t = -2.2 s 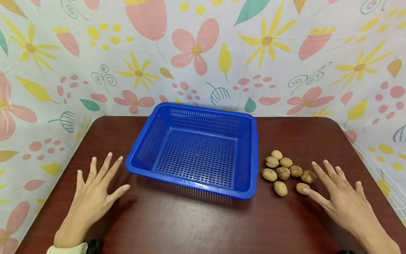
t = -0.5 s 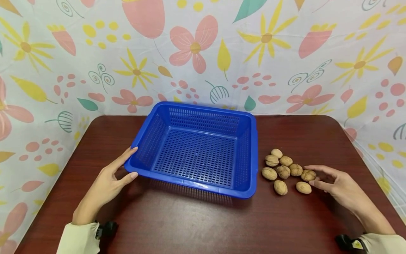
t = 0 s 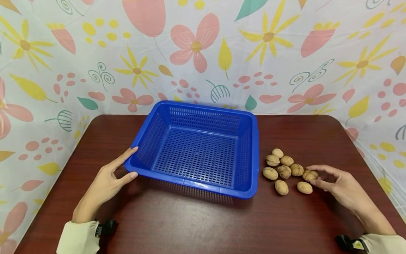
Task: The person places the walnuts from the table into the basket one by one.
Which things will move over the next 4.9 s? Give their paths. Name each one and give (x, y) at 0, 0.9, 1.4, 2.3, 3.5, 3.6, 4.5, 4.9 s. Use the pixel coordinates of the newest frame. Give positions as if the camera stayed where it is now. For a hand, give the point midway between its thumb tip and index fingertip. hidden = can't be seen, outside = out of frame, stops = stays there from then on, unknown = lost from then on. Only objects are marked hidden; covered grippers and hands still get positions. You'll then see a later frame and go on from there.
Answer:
brown walnut: (310, 176) (297, 154) (250, 141) (170, 143) (160, 162) stops
right hand: (315, 174) (302, 154) (254, 139) (174, 143) (167, 158) (170, 154) (271, 136) (306, 166)

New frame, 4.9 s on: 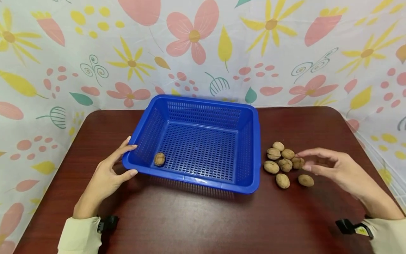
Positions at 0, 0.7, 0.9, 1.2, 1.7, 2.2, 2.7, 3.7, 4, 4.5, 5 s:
light tan walnut: (306, 181) (306, 181) (306, 181) (306, 180) (306, 179) (294, 161) (249, 135) (165, 137) (163, 140) (164, 144) (163, 144)
right hand: (308, 160) (315, 176) (313, 177) (311, 178) (312, 178) (300, 159) (253, 135) (170, 136) (169, 140) stops

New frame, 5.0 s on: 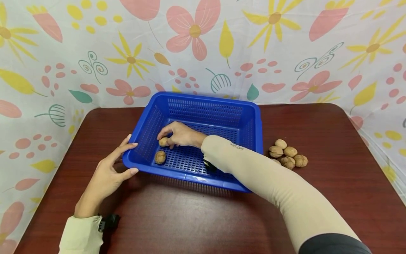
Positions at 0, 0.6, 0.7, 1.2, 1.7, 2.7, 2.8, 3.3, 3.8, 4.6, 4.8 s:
round brown walnut: (301, 161) (301, 161) (301, 161) (301, 161) (301, 161) (301, 160) (303, 160) (299, 147) (273, 127) (183, 110) (175, 114)
right hand: (168, 141) (181, 123) (190, 120) (266, 129) (307, 151) (306, 159) (308, 158) (305, 144) (280, 125) (188, 106) (179, 111)

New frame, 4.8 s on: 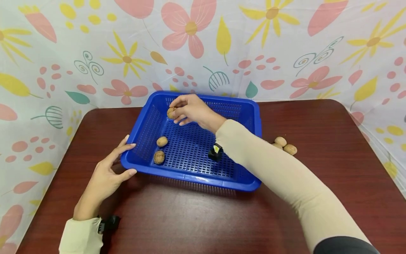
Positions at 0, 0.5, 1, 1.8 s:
round brown walnut: (173, 113) (170, 122) (168, 125) (166, 126)
right hand: (177, 110) (174, 119) (172, 123) (174, 114)

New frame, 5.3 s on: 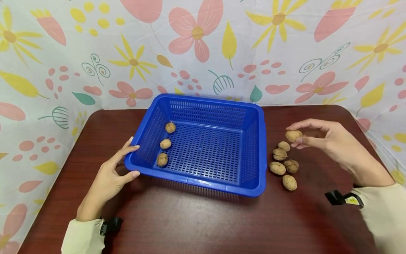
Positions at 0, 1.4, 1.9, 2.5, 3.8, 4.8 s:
tan walnut: (294, 136) (174, 149) (177, 161) stops
right hand: (299, 134) (179, 149) (183, 161) (184, 159) (281, 130) (292, 144)

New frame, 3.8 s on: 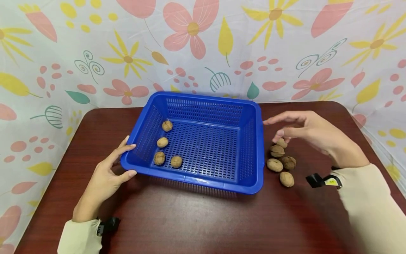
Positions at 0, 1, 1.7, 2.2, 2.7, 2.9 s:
pale walnut: (282, 143) (281, 143) (283, 141) (285, 121) (243, 109) (215, 107)
right hand: (279, 128) (289, 141) (290, 140) (291, 120) (247, 107) (219, 107)

